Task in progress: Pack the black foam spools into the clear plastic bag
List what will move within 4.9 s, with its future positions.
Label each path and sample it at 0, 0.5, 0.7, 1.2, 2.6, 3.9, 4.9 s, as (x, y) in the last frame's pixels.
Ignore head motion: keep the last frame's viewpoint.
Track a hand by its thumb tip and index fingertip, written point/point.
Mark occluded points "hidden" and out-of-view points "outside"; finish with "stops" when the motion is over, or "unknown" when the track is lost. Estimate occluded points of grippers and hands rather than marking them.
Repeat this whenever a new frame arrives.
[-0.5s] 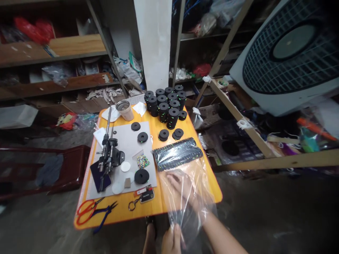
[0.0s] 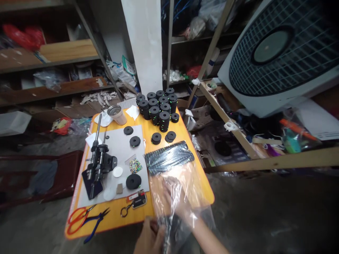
small stack of black foam spools: (171, 137) (171, 137) (171, 137) (169, 136) (177, 114) (179, 129) (179, 129)

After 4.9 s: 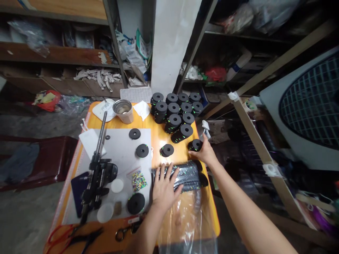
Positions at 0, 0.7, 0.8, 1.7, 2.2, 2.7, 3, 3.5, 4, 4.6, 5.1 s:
small stack of black foam spools: (167, 150) (167, 150) (167, 150) (165, 151) (186, 161) (203, 146) (199, 144) (200, 143) (201, 144) (199, 146) (197, 145)
right hand: (189, 151)/(202, 135) (199, 152)/(201, 138) (203, 153)/(204, 144) (163, 156)/(164, 147) (183, 168)/(183, 150) (206, 152)/(198, 141) (201, 148)/(190, 140) (195, 149)/(194, 136) (199, 150)/(193, 135) (196, 148)/(195, 141) (194, 149)/(196, 140)

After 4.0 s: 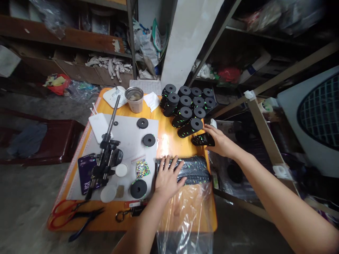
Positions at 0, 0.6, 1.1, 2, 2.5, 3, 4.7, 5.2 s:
small stack of black foam spools: (199, 140) (199, 140) (199, 140) (199, 140) (199, 140) (201, 137) (223, 179) (209, 179)
small stack of black foam spools: (209, 140) (206, 141) (204, 140) (204, 139) (209, 139) (207, 136) (216, 171) (204, 176)
left hand: (186, 177)/(183, 161) (186, 177)/(183, 161) (186, 177)/(183, 161) (186, 177)/(183, 161) (186, 177)/(183, 161) (187, 176)/(184, 159) (213, 164)/(227, 168) (201, 176)/(209, 170)
right hand: (206, 145)/(202, 130) (204, 143)/(204, 136) (201, 144)/(204, 135) (198, 144)/(204, 134) (204, 152)/(220, 140) (195, 144)/(200, 137) (245, 197)/(240, 175) (207, 191)/(225, 175)

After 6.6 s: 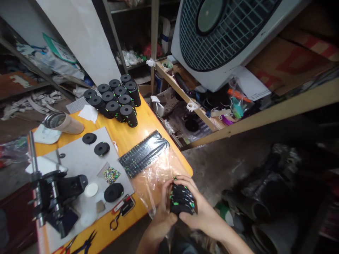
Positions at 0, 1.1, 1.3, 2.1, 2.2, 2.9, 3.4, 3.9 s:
clear plastic bag: (159, 180) (161, 177) (161, 176) (167, 179) (167, 178) (167, 175) (165, 174) (170, 176)
small stack of black foam spools: (182, 196) (183, 197) (179, 188) (164, 161) (165, 159) hidden hidden (167, 157)
small stack of black foam spools: (183, 204) (189, 205) (184, 194) hidden hidden hidden hidden hidden
left hand: (169, 210)/(171, 181) (179, 210)/(179, 210) (180, 209)/(180, 209) (161, 157)/(164, 146) (161, 157)/(164, 147) (164, 156)/(165, 145) (189, 164)/(191, 166) (165, 156)/(171, 147)
right hand: (177, 215)/(173, 183) (192, 203)/(186, 183) (180, 201)/(187, 177) (161, 165)/(171, 149) (161, 163)/(170, 148) unknown

